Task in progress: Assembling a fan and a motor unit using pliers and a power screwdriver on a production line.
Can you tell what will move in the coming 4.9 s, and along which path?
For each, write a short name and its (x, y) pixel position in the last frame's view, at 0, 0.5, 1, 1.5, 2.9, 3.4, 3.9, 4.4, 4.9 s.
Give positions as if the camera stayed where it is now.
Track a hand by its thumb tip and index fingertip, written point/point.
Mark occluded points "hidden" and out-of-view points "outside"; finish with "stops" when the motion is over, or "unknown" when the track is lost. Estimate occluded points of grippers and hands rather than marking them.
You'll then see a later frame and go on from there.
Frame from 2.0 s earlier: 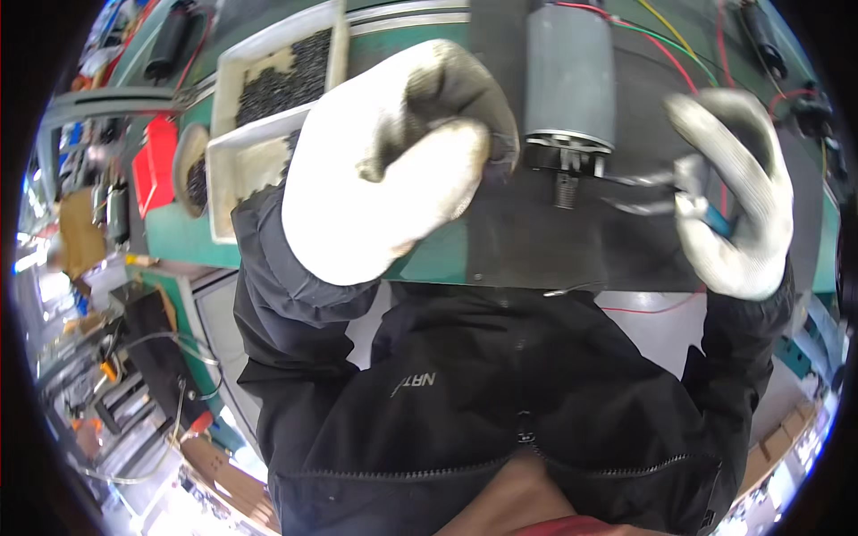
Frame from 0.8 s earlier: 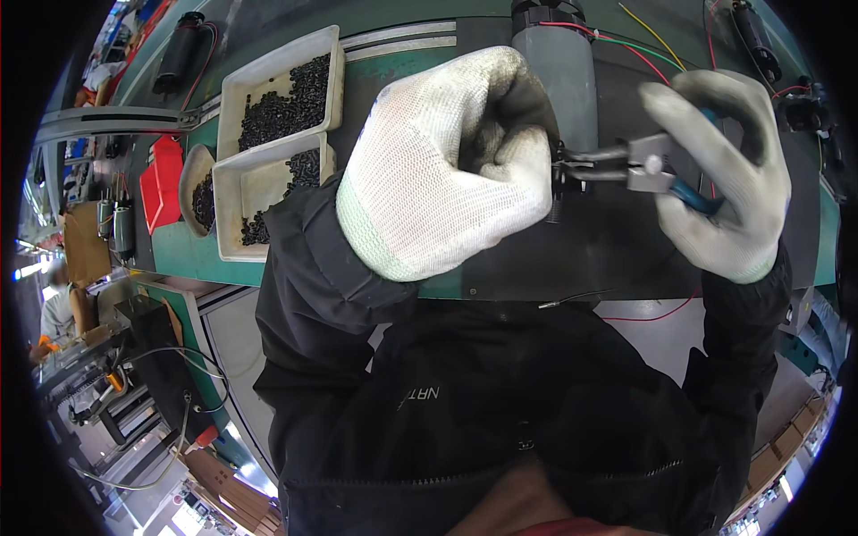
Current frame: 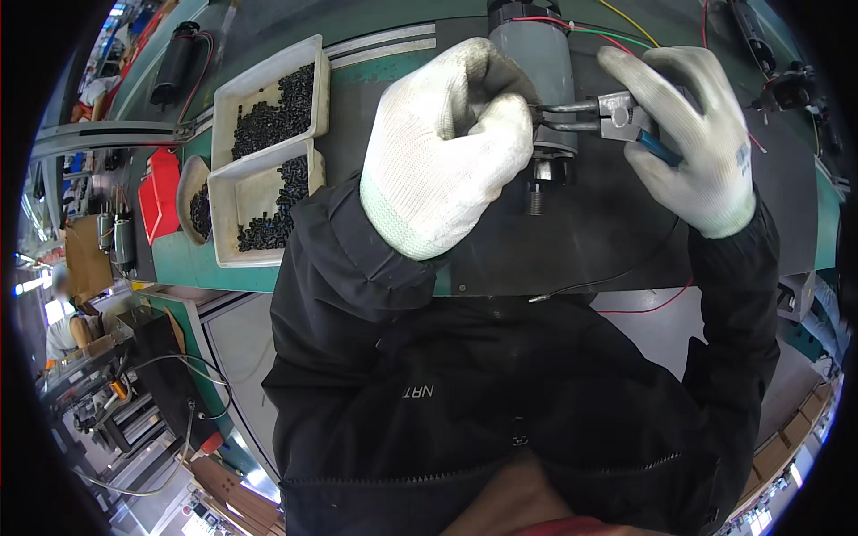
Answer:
blue-handled circlip pliers: (623, 118) (620, 33) (811, 220) (761, 222) (707, 116) stops
grey cylindrical motor with fan: (539, 74) (534, 88) (642, 171) (616, 207) (599, 195) (557, 272) (634, 175) outside outside
left hand: (511, 107)/(532, 106) (545, 13)/(488, 21) (611, 244)/(624, 2) (607, 303)/(687, 192) (601, 326)/(653, 200) (537, 417)/(622, 196) (628, 265)/(675, 151) (566, 178)/(570, 159) (587, 267)/(574, 258)
right hand: (661, 128)/(612, 53) (618, 64)/(595, 45) (802, 253)/(791, 141) (777, 223)/(755, 128) (548, 221)/(521, 185) (498, 299)/(534, 167) (520, 248)/(546, 141) outside outside

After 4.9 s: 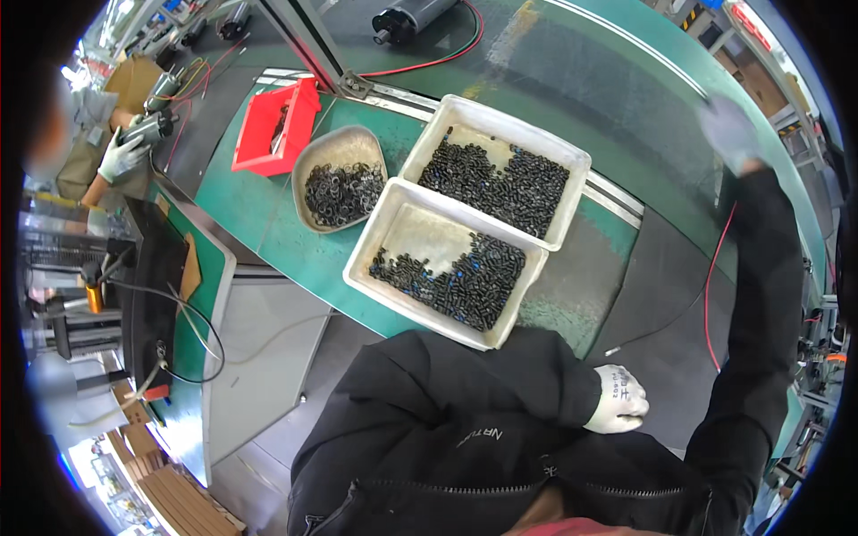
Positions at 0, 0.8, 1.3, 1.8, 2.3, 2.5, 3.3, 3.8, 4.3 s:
grey cylindrical motor with fan: (416, 13) (425, 2) (605, 103) (720, 232) (728, 232) (704, 260) (676, 302) stops
black power screwdriver: (799, 377) (799, 377) (799, 377) (799, 377) (799, 377) (799, 377) (799, 377) (801, 376) (743, 433)
left hand: (635, 424)/(627, 415) (641, 425)/(640, 419) (632, 422)/(632, 414) (677, 334)/(702, 292) (693, 372)/(680, 351) (631, 485)/(636, 466) (460, 125)/(455, 116) (628, 383)/(631, 337) (673, 387)/(677, 383)
right hand: (695, 119)/(698, 110) (410, 26)/(426, 32) (657, 148)/(685, 162) (755, 259)/(755, 267) (763, 235)/(756, 233) (709, 319)/(711, 324) (780, 391)/(794, 403) (792, 352)/(801, 331) (757, 457)/(774, 432)

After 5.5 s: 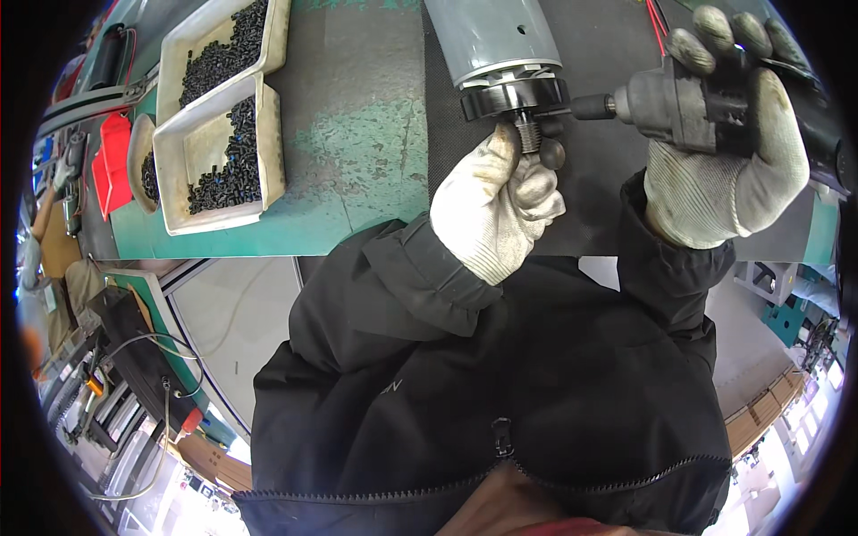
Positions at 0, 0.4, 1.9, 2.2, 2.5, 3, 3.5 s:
grey cylindrical motor with fan: (496, 38) (500, 43) (501, 36) (501, 36) (501, 36) (527, 47) (536, 50)
black power screwdriver: (697, 110) (675, 113) (738, 148) (734, 183) (713, 186) (585, 99) (492, 91)
left hand: (493, 123)/(547, 121) (503, 124)/(547, 129) (249, 156)/(262, 131) (486, 139)/(545, 137) (494, 137)/(530, 161) (483, 119)/(534, 122) (508, 128)/(539, 148)

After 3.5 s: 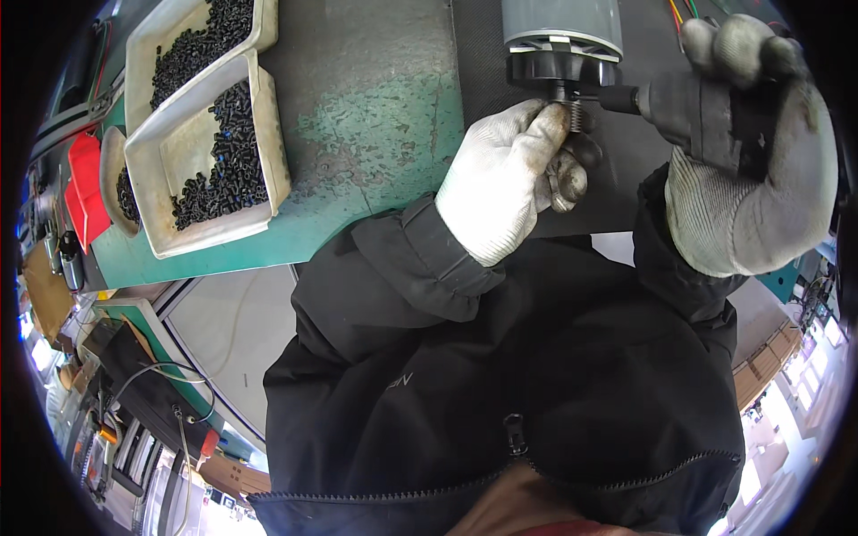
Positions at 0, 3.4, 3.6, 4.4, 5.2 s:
blue-handled circlip pliers: hidden hidden hidden (708, 69) (690, 45)
grey cylindrical motor with fan: (562, 24) outside stops
left hand: (559, 108)/(584, 128) (102, 178)/(101, 177) (95, 198)/(94, 196) outside outside

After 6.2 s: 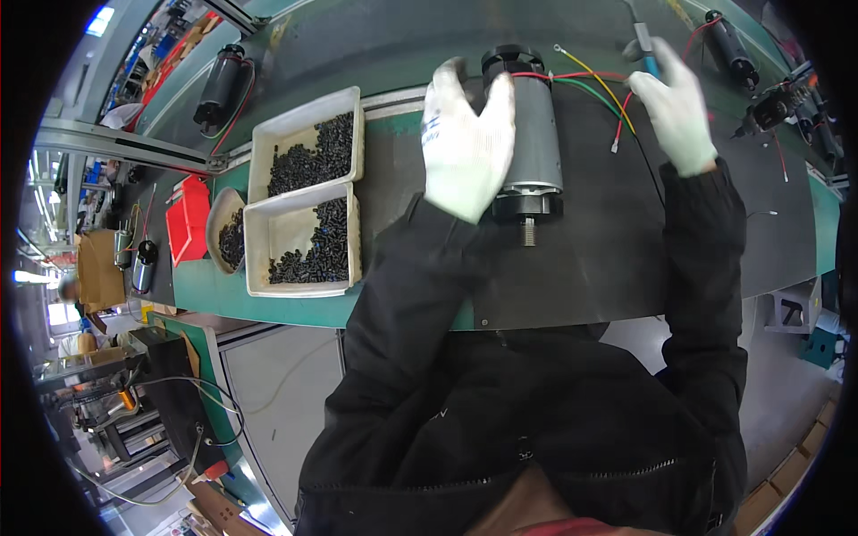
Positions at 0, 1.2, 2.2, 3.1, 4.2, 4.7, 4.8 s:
blue-handled circlip pliers: (646, 48) (705, 233) (678, 139) stops
grey cylindrical motor with fan: (528, 134) (574, 244) (559, 273) (590, 69) (652, 15) stops
grey cylindrical motor with fan: (221, 87) (221, 87) (221, 87) (221, 87) (202, 80) (282, 45) (333, 31)
left hand: (498, 81)/(465, 72) (601, 329)/(588, 212) (586, 393)/(581, 227) (589, 286)/(598, 243) (600, 295)/(615, 259) (589, 301)/(584, 291) (585, 301)/(586, 285)
right hand: (639, 76)/(631, 51) (755, 216)/(684, 131) (668, 380)/(626, 249) (608, 70)/(581, 73) (232, 92)/(250, 87) outside/(399, 3) outside/(460, 6)

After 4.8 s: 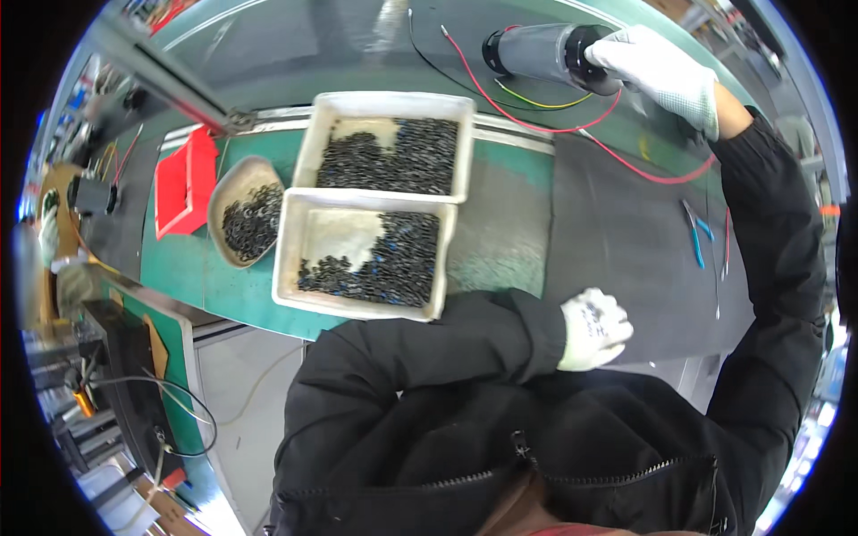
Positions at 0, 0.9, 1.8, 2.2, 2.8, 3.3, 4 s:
grey cylindrical motor with fan: (547, 55) (612, 158) (613, 182) stops
black power screwdriver: (770, 227) (770, 227) (768, 214) (773, 264) (738, 307) (750, 307) (719, 302)
left hand: (616, 347)/(618, 335) (636, 368)/(630, 362) (360, 148)/(353, 136) (368, 133)/(374, 125) (538, 217)/(530, 168) (630, 272)/(641, 253) (640, 287)/(630, 326)
right hand: (600, 57)/(615, 82) (625, 231)/(630, 245) (759, 206)/(758, 197) (776, 245)/(780, 224) (770, 306)/(766, 260) (784, 325)/(787, 274) (769, 301)/(768, 270)

